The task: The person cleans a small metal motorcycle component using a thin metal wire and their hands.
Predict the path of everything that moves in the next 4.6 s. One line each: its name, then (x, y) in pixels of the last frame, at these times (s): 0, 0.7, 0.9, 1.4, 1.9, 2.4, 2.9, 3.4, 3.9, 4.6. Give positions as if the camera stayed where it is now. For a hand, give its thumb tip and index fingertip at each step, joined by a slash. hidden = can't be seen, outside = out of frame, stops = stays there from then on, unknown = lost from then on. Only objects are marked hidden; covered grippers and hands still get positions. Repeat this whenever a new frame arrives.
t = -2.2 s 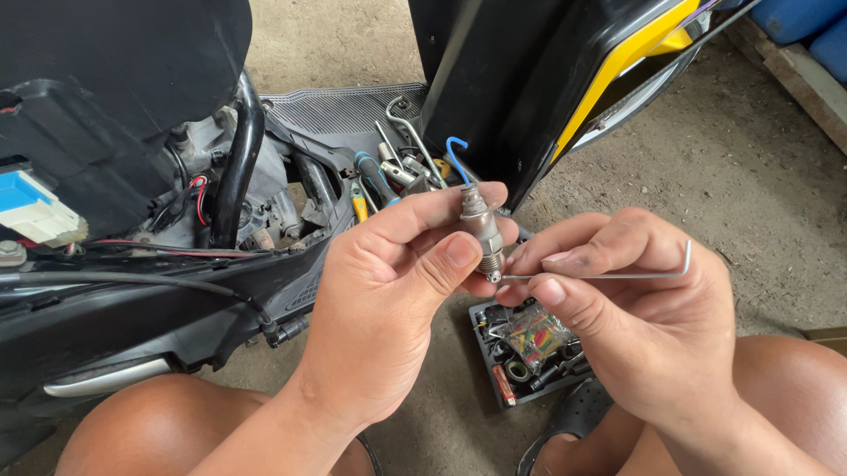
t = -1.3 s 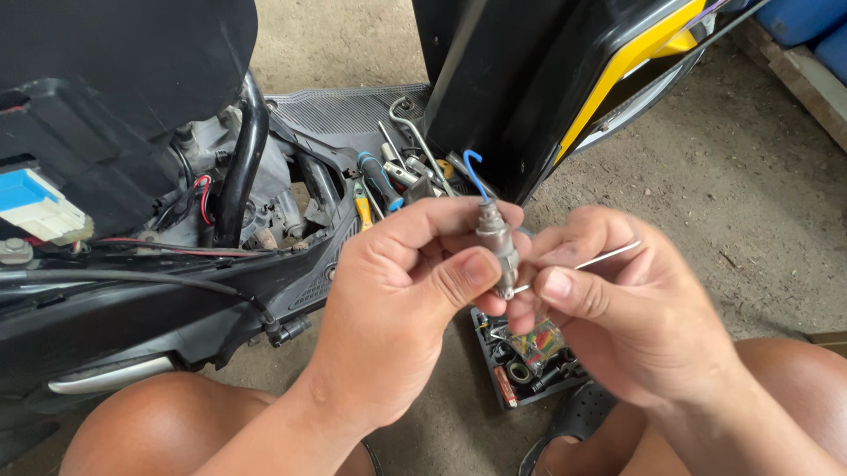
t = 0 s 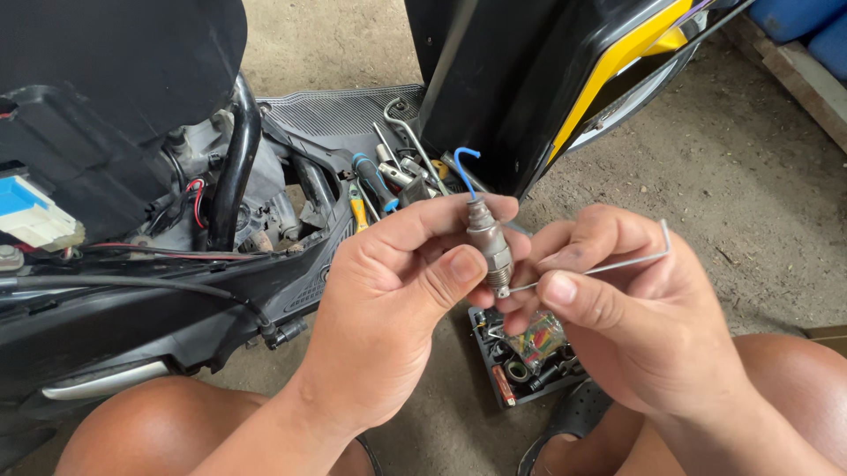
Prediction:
metal sensor with blue lead: (488, 241) (474, 224) (473, 225) (475, 227) (477, 233) (504, 253) (520, 265) (532, 311) (539, 236) (541, 243)
thin bent metal wire: (596, 270) (583, 274) (593, 266) (594, 272) (589, 277) (598, 226) (590, 243) (622, 332) (612, 287) (599, 232)
left hand: (477, 250)/(506, 209) (466, 237)/(490, 183) (468, 239)/(494, 186) (467, 236)/(495, 188) (476, 249)/(500, 203) (506, 274)/(504, 206) (512, 295)/(486, 201) (352, 215)/(477, 164) (445, 236)/(481, 194) (497, 265)/(499, 264)
right hand: (560, 282)/(563, 280) (537, 281)/(547, 280) (547, 279)/(558, 268) (546, 284)/(559, 285) (540, 287)/(552, 285) (559, 252)/(536, 217) (534, 282)/(513, 249) (477, 330)/(489, 300) (571, 243)/(538, 223) (573, 249)/(547, 223)

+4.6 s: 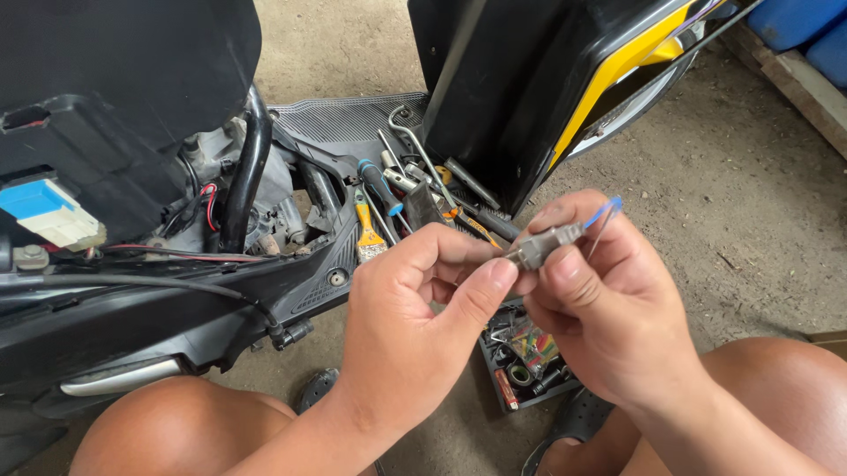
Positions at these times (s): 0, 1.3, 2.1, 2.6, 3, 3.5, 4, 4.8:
metal sensor with blue lead: (541, 246) (485, 245) (477, 242) (470, 238) stops
thin bent metal wire: (598, 235) (618, 243) (610, 302) (590, 306) (576, 308) (594, 271) stops
left hand: (499, 267)/(500, 266) (489, 265)/(499, 233) (480, 266)/(489, 229) (487, 264)/(476, 238) (484, 256)/(473, 241) (479, 253)/(476, 237) (483, 256)/(477, 239) (487, 258)/(474, 244)
right hand: (572, 252)/(548, 227) (611, 256)/(588, 250) (578, 300)/(595, 297) (529, 314)/(546, 311) (534, 289)/(551, 289) (568, 277)/(583, 279) (557, 280)/(572, 281) (558, 279)/(575, 280)

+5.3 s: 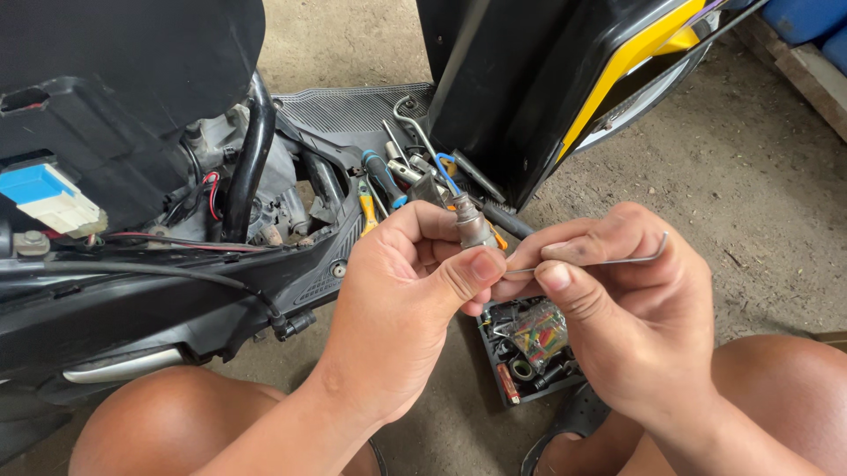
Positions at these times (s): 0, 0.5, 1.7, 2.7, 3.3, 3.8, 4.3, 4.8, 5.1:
left hand: (497, 253)/(480, 242) (490, 256)/(480, 243) (480, 243)/(471, 237) (477, 243)/(485, 233) (481, 249)/(488, 238) stops
right hand: (553, 271)/(569, 276) (571, 278)/(582, 275) (563, 263)/(578, 265) (564, 273)/(574, 270) (571, 277)/(579, 275) (571, 282)/(583, 280) (573, 280)/(583, 276) (574, 278)/(582, 274) (567, 281)/(578, 278)

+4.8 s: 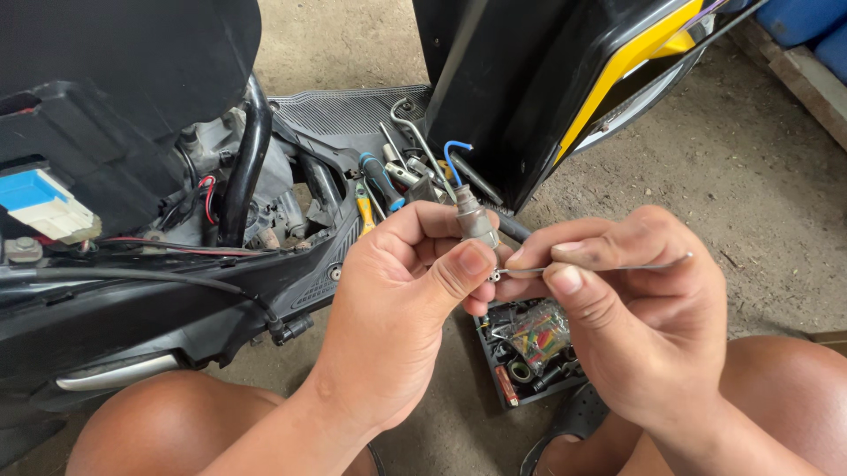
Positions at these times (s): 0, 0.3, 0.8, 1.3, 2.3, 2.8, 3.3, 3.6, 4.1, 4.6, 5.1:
metal sensor with blue lead: (475, 227) (474, 227) (474, 227) (475, 228) (478, 233) (476, 237) (469, 233) (470, 237) (463, 232) (469, 240) (471, 245)
thin bent metal wire: (596, 268) (591, 268) (593, 269) (595, 269) (606, 279) (591, 275) (591, 271) (585, 273) (602, 273) (590, 296) (583, 259)
left hand: (481, 245)/(489, 227) (479, 247)/(485, 232) (479, 247)/(485, 235) (479, 248)/(486, 232) (485, 257)/(485, 236) (489, 260)/(477, 247) (480, 255)/(470, 242) (489, 260)/(470, 247) (476, 251)/(465, 243) (488, 259)/(471, 243) (495, 266)/(470, 255)
right hand: (570, 277)/(579, 273) (564, 280)/(574, 277) (568, 280)/(578, 276) (569, 281)/(578, 274) (571, 284)/(588, 279) (561, 278)/(579, 272) (554, 279)/(569, 275) (541, 277)/(560, 274) (574, 277)/(587, 278) (551, 276)/(575, 287) (537, 270)/(554, 267)

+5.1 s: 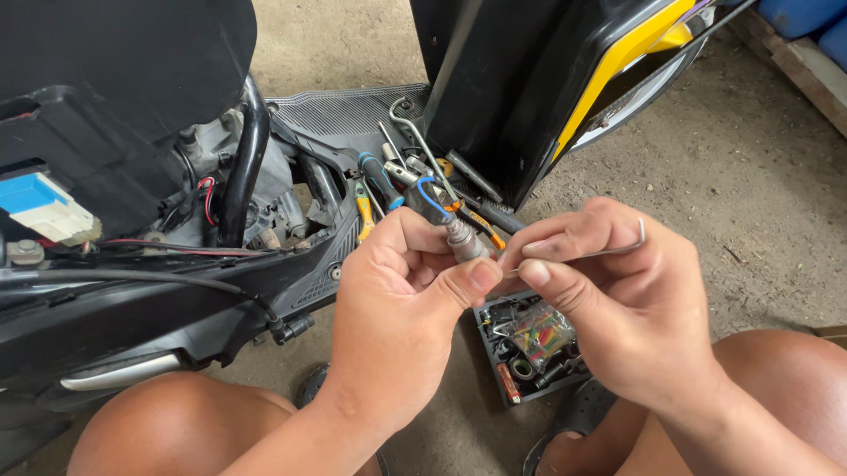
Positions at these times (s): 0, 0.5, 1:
thin bent metal wire: (577, 258) (592, 263) (578, 294)
right hand: (532, 269)/(549, 266) (554, 274)/(565, 263) (528, 274)/(553, 280)

